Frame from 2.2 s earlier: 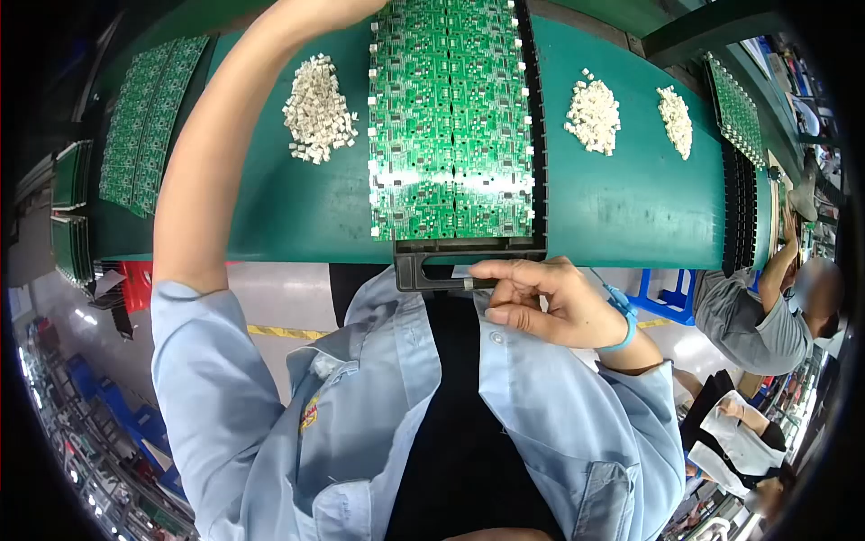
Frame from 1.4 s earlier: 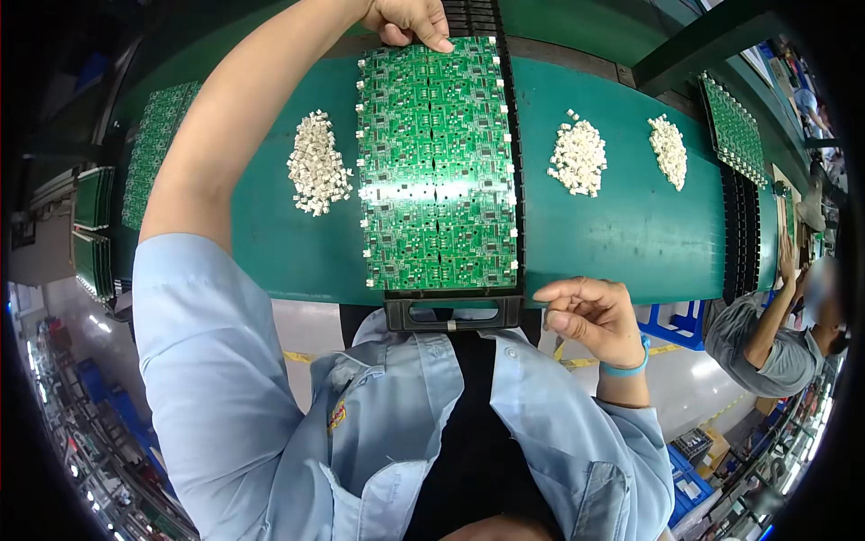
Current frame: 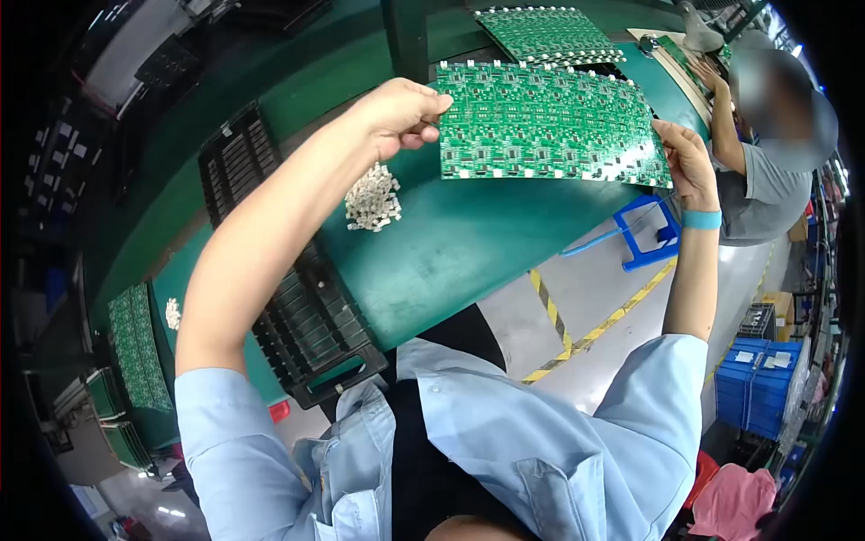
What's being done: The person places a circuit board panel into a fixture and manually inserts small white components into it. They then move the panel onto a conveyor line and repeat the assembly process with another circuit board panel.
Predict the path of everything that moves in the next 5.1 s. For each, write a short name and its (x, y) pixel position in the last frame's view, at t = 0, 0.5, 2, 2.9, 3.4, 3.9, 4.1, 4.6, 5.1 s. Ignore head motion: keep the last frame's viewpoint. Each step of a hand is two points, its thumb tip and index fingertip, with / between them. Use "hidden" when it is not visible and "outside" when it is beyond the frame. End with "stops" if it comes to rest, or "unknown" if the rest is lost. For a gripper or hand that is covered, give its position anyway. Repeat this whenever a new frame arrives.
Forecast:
green circuit board panel: (551, 124) (620, 120) (610, 113) stops
green circuit board panel: (132, 346) (132, 346) (132, 346) (132, 346) (132, 346) (141, 342) (138, 345) (120, 349) (117, 322)
small white connector: hidden hidden hidden hidden hidden (260, 249) (260, 249) (245, 244) (230, 239)
left hand: (448, 101)/(438, 111) (575, 109)/(574, 118) (560, 119)/(562, 127) (561, 176)/(565, 184) (190, 334)/(196, 323) (127, 360)/(125, 376) (124, 357)/(127, 380) (103, 359)/(103, 363) (103, 341)/(106, 332)
right hand: (660, 125)/(650, 124) (675, 108)/(670, 110) (655, 163)/(656, 163) (663, 163)/(662, 164) (621, 163)/(617, 161) (580, 183)/(572, 170) (607, 174)/(600, 154) (208, 278)/(212, 275) (198, 265)/(201, 264)

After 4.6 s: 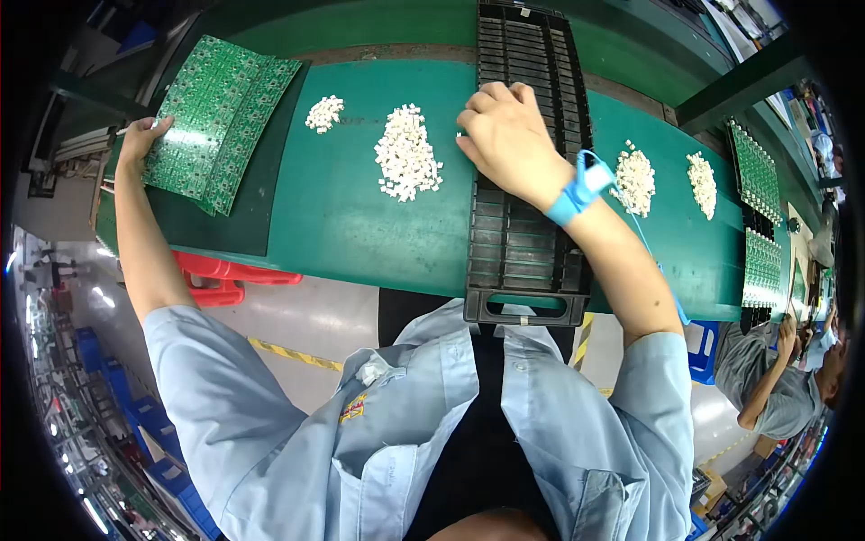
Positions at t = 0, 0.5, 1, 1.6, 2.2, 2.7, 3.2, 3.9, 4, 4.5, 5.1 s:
green circuit board panel: (203, 118) (269, 75) (507, 145) (472, 145) (513, 161) (484, 146) (503, 153) (518, 164) (525, 159) stops
small white connector: (461, 121) (453, 104) hidden hidden hidden hidden hidden hidden hidden hidden hidden
small white connector: hidden hidden hidden hidden hidden (568, 207) (602, 171) (601, 113) (571, 131) (578, 74) (554, 64)
left hand: (173, 115)/(167, 121) (224, 84)/(237, 76) (472, 143)/(464, 130) (420, 146)/(406, 128) (475, 156)/(454, 132) (453, 154)/(428, 132) (452, 152)/(425, 132) (467, 168)/(455, 139) (499, 154)/(501, 122) (464, 124)/(462, 122) (455, 69)/(458, 72)
right hand: (468, 127)/(472, 129) (472, 106)/(476, 109) (617, 184)/(610, 169) (572, 213)/(576, 212) (624, 185)/(628, 185) (594, 205)/(598, 210) (607, 176)/(613, 179) (602, 123)/(598, 122) (574, 140)/(570, 140) (583, 84)/(581, 79) (564, 68)/(562, 63)

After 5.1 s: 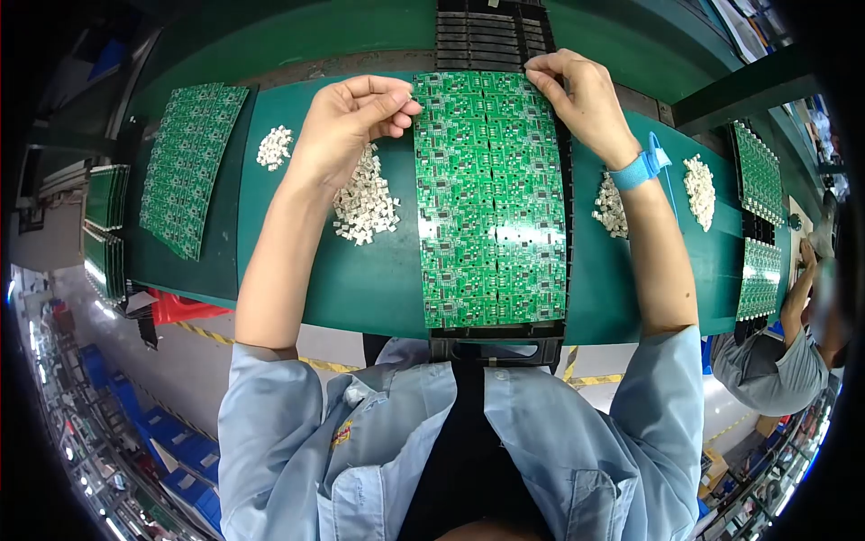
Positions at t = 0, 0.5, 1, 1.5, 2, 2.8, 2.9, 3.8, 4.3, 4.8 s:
small white connector: (527, 70) (557, 73) (562, 79) (567, 77) (567, 79) (559, 81) (560, 80) (552, 79) (550, 82) (549, 88)
small white connector: (409, 95) (406, 89) (419, 83) (428, 80) (420, 93) stops
small white connector: hidden hidden hidden hidden hidden hidden hidden (398, 108) (420, 124) (411, 99)
left hand: (404, 94)/(409, 95) (401, 82)/(416, 84) (416, 86)/(422, 85) (420, 86)/(426, 81) (396, 101)/(400, 94) (379, 128)/(383, 119) (381, 115)/(384, 105) (392, 114)/(400, 105) (416, 129)/(423, 123) (402, 106)/(407, 96)
right hand: (540, 74)/(538, 67) (558, 73)/(554, 80) (568, 75)/(560, 84) (573, 73)/(562, 80) (579, 78)/(567, 81) (563, 83)/(557, 83) (564, 84)/(560, 84) (555, 90)/(551, 75) stops

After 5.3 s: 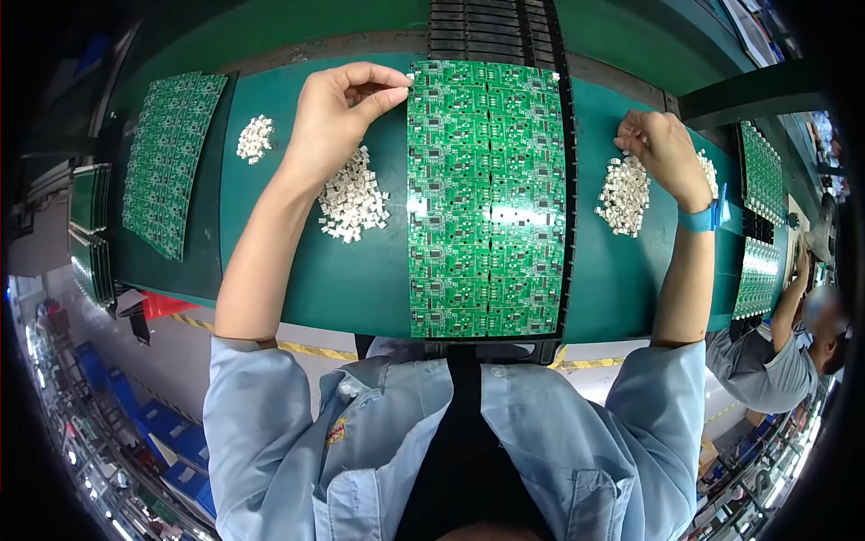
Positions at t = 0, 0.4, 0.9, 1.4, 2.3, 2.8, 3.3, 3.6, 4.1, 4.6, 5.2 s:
small white connector: hidden (608, 119) (583, 95) (553, 92) (554, 98) (560, 103) stops
small white connector: hidden hidden hidden hidden (383, 116) (419, 144) (385, 111) (389, 121) (409, 124) (417, 132) (409, 134)
small white connector: hidden hidden hidden hidden hidden hidden hidden hidden (608, 139) (602, 126) (580, 130)
left hand: (400, 93)/(407, 80) (401, 104)/(408, 95) (377, 108)/(381, 99) (360, 147)/(364, 144) (377, 115)/(386, 111) (416, 152)/(420, 150) (378, 105)/(388, 106) (388, 117)/(399, 112) (406, 126)/(407, 122) (408, 135)/(408, 128) (380, 192)/(386, 181)
right hand: (626, 142)/(628, 137) (611, 128)/(608, 122) (588, 99)/(582, 95) (566, 97)/(560, 89) (567, 100)/(568, 94) (622, 102)/(624, 99) (623, 159)/(621, 155) (620, 157)/(617, 150) (620, 147)/(613, 141) (608, 132)/(601, 135) (586, 128)/(574, 121)

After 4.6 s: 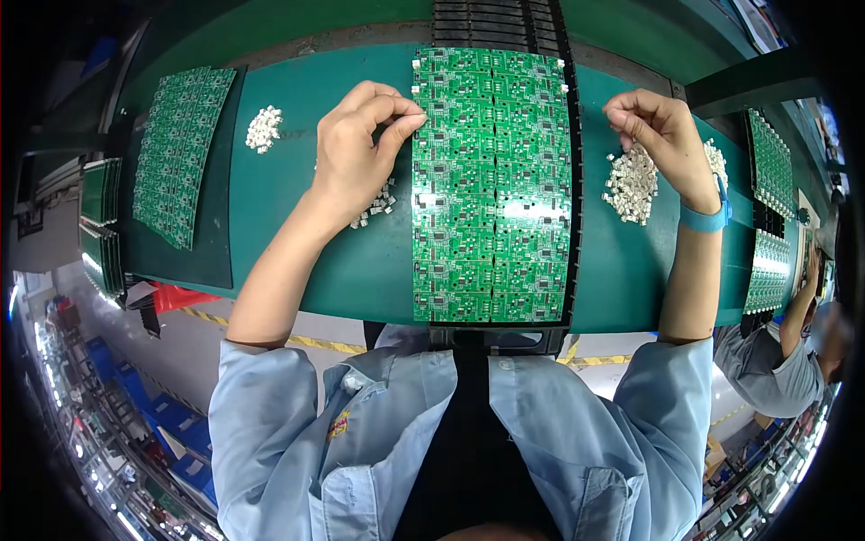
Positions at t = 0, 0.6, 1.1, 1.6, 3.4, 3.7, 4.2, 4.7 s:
small white connector: (607, 110) (583, 112) (565, 107) (565, 111) stops
small white connector: hidden hidden (396, 135) (390, 133) hidden (415, 146) stops
small white connector: hidden hidden hidden hidden (602, 136) (603, 139) (597, 140) (569, 138)
left hand: (414, 119)/(414, 112) (387, 176)/(393, 166) (387, 139)/(395, 144) (388, 141)/(394, 135) unknown
right hand: (613, 116)/(606, 119) (590, 110)/(578, 104) (569, 114)/(565, 110) (572, 117)/(568, 111) (607, 145)/(598, 141) (607, 148)/(597, 143) (604, 148)/(594, 144) (583, 149)/(579, 141)

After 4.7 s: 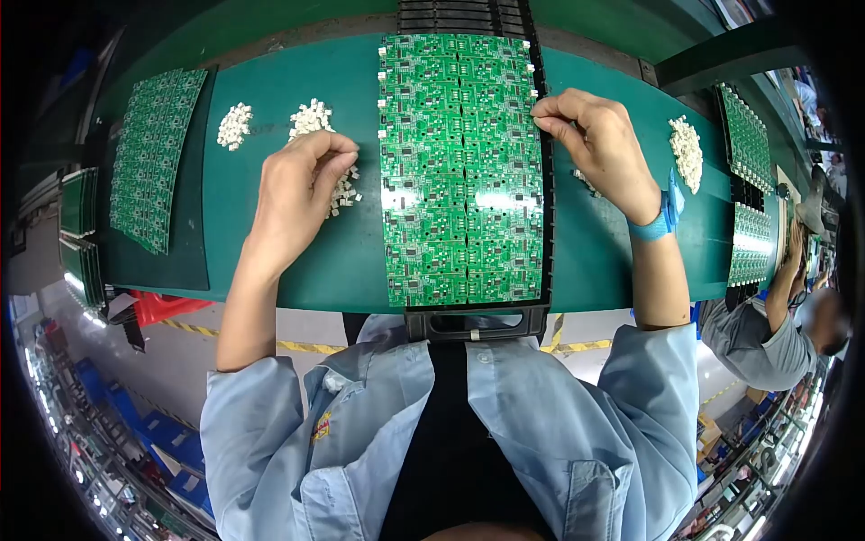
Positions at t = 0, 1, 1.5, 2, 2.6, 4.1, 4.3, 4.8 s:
small white connector: (355, 151) (365, 152) (378, 153) (389, 159) (385, 160) stops
small white connector: hidden hidden (577, 139) (579, 136) (573, 134) (535, 146) stops
left hand: (342, 168)/(343, 166) (361, 157)/(367, 139) (368, 162)/(374, 152) (378, 171)/(382, 158) (376, 178)/(378, 163) (348, 181)/(350, 164) stops
right hand: (550, 125)/(545, 117) (590, 154)/(586, 147) (590, 142)/(588, 140) (590, 141)/(587, 140) (582, 141)/(579, 137) (542, 154)/(538, 146) stops

